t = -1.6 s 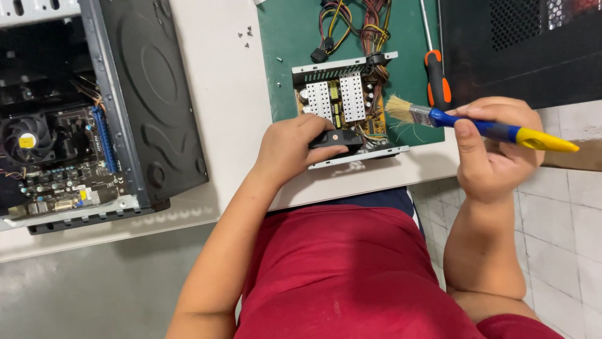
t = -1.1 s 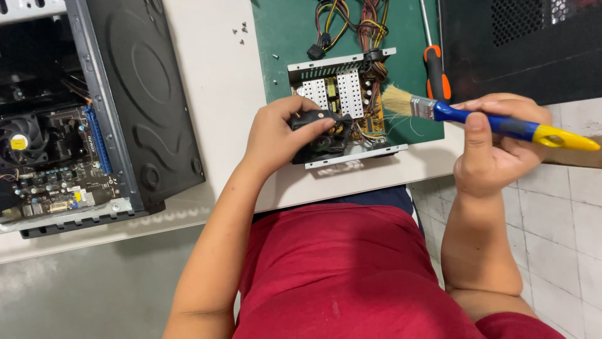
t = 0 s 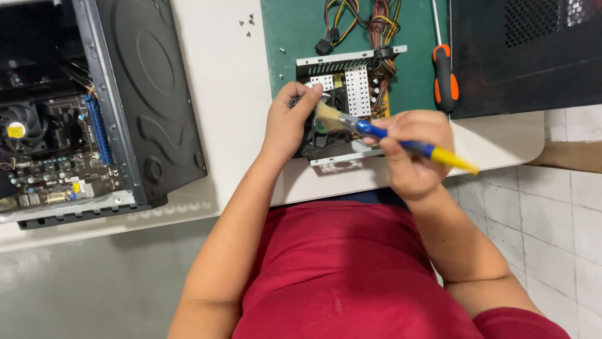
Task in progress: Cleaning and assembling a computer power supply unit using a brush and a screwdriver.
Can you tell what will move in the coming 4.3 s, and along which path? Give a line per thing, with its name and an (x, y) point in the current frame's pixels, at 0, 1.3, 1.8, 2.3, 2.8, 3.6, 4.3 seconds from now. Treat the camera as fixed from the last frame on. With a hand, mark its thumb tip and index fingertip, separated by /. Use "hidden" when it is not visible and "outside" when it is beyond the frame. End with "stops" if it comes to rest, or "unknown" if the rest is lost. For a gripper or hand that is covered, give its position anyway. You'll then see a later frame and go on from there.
blue and yellow paintbrush: (393, 139) (395, 133) (447, 120) (412, 130) (406, 139) (367, 146) (391, 148)
small black cooling fan: (325, 122) (323, 138) (327, 136) (329, 114) stops
left hand: (317, 83)/(314, 94) (299, 134)/(314, 111) (306, 140)/(311, 123) (307, 110)/(311, 110) (308, 106)/(308, 113) (312, 108)/(310, 116) (318, 111)/(312, 117)
right hand: (385, 137)/(394, 135) (377, 127)/(386, 126) (427, 108)/(447, 102) (397, 129)/(410, 122) (381, 134)/(394, 136) (347, 139)/(354, 146) (353, 139)/(352, 137)

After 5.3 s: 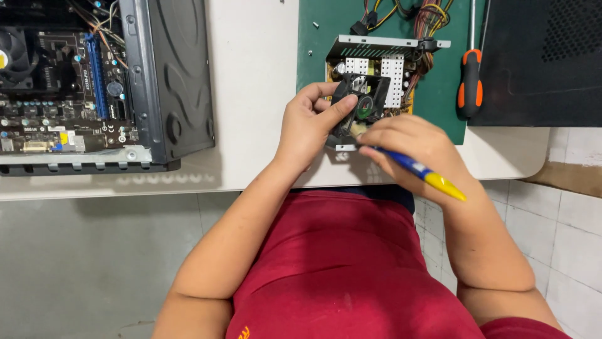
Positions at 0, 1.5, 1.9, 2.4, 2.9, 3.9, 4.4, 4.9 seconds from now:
blue and yellow paintbrush: (404, 162) (427, 153) (451, 94) (441, 86) (440, 84) (434, 102) (481, 85) (414, 106)
right hand: (362, 149)/(358, 144) (373, 145)/(374, 137) (402, 87)/(404, 93) (397, 81)/(395, 90) (394, 85)/(397, 97) (367, 102)/(360, 94) (413, 70)/(414, 79) (355, 110)/(361, 116)

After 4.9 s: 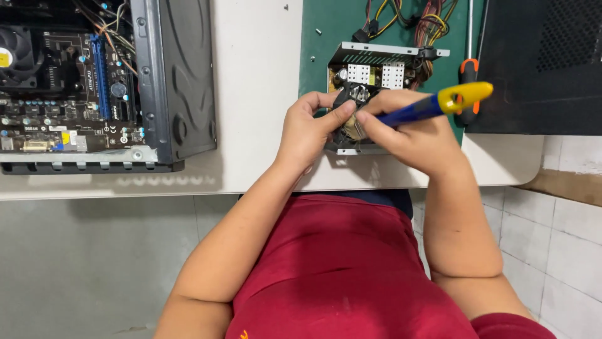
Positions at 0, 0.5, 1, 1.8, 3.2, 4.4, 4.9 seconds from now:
blue and yellow paintbrush: (417, 111) (433, 117) (494, 103) (430, 110) stops
small black cooling fan: (356, 108) (360, 113) (362, 122) (349, 141) (363, 137) (359, 145) (365, 143)
left hand: (354, 104)/(344, 105) (351, 108)/(340, 105) (339, 132)/(344, 107) (336, 155)/(347, 128) (368, 143)/(370, 129) (357, 157)/(365, 134) (352, 169)/(358, 128)
right hand: (359, 114)/(364, 120) (375, 116)/(380, 125) (475, 92)/(485, 79) (438, 137)/(421, 129) (406, 152)/(408, 145) (377, 150)/(384, 133) (383, 157)/(397, 120)

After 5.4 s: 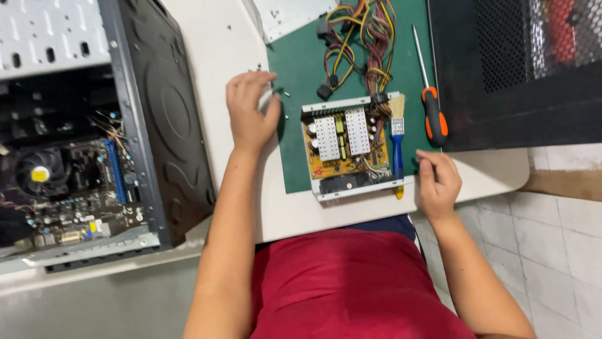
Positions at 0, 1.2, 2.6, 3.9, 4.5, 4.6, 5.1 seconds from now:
orange and black screwdriver: (429, 93) (428, 96) (372, 193) (358, 194) (451, 171) (454, 173) (454, 178)
small silver screw: (286, 93) hidden (282, 130) (278, 125) (399, 36) (401, 42) (397, 55)
left hand: (278, 93)/(275, 77) (289, 110)/(286, 110) (274, 125)/(285, 126) (271, 124)/(293, 123) (345, 216)/(332, 142) (341, 210)/(332, 145) (334, 203)/(305, 156)
right hand: (424, 159)/(416, 151) (418, 136)/(438, 111) (379, 217)/(389, 199) (368, 216)/(373, 201) (450, 196)/(463, 177) (451, 199)/(466, 179) (452, 202)/(466, 183)

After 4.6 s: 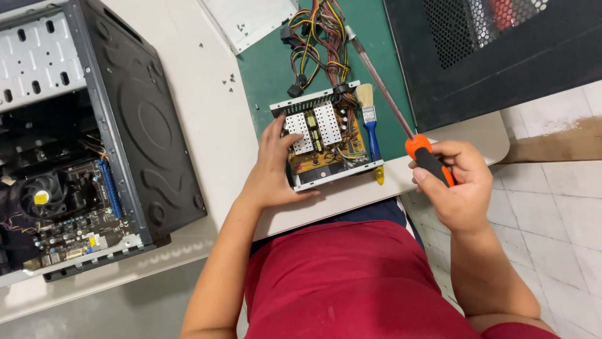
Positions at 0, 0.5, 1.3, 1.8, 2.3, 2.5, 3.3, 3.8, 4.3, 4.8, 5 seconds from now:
small black cooling fan: (321, 173) (321, 173) (318, 159) (320, 152) (307, 134) (311, 137) (315, 144) (311, 139) (310, 139) (306, 136) (306, 135)
open power supply unit with cables: (324, 137) (322, 138) (319, 130) (322, 127) (318, 122) (320, 124) (318, 129) (316, 126) stops
orange and black screwdriver: (418, 144) (419, 149) (424, 161) (487, 172) (493, 172) (493, 164) (353, 94) (349, 85) (350, 86) (462, 185) (458, 198)
small silver screw: (348, 29) (349, 41) (305, 76) (330, 138) (338, 150) (340, 140) hidden hidden hidden (349, 144) (349, 153)
left hand: (322, 197)/(304, 136) (318, 193)/(284, 151) (303, 179)/(301, 177) (302, 165)/(288, 180) (292, 141)/(291, 149) (297, 142)/(272, 142) (297, 140)/(287, 134) (304, 137)/(285, 130) (307, 139)/(285, 129) (302, 137)/(285, 123) (301, 135)/(283, 120)
right hand: (419, 170)/(431, 149) (421, 172)/(432, 153) (454, 201)/(447, 162) (595, 205)/(554, 172) outside/(559, 166) (601, 183)/(555, 157) (414, 127)/(401, 99) (410, 118)/(397, 90) (414, 119)/(399, 90) (566, 242)/(536, 193) (561, 256)/(534, 205)

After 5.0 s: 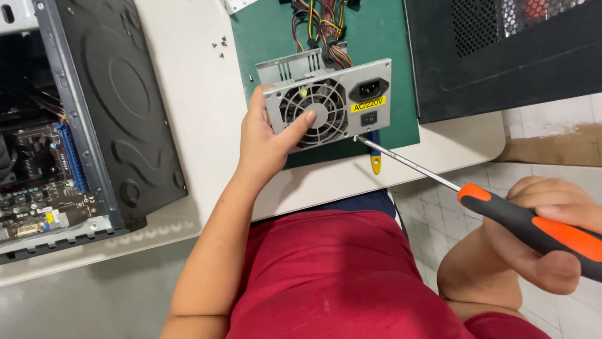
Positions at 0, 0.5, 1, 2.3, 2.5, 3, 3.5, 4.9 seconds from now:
small black cooling fan: (315, 114) (316, 113) (316, 112) (314, 113) (314, 113) (321, 111) (316, 114) (319, 152)
open power supply unit with cables: (325, 100) (326, 100) (326, 100) (325, 100) (326, 101) (335, 99) (327, 101) (323, 120)
orange and black screwdriver: (469, 195) (461, 195) (459, 194) (451, 209) (452, 204) (458, 197) (453, 201) (485, 177)
small silver screw: (357, 137) (348, 135) (354, 131) (346, 135) (330, 125) (355, 131) (354, 130) (347, 133)
left hand: (309, 114)/(289, 94) (309, 112)/(289, 94) (310, 112)/(290, 94) (309, 113)/(288, 93) (307, 115)/(285, 88) (313, 112)/(297, 92) (310, 114)/(290, 95) (316, 174)/(296, 151)
right hand: (576, 264)/(549, 208) (562, 260)/(540, 211) (553, 263)/(533, 217) (523, 287)/(526, 235) (526, 292)/(515, 228) (542, 265)/(521, 220) (520, 272)/(517, 223) (591, 218)/(549, 179)

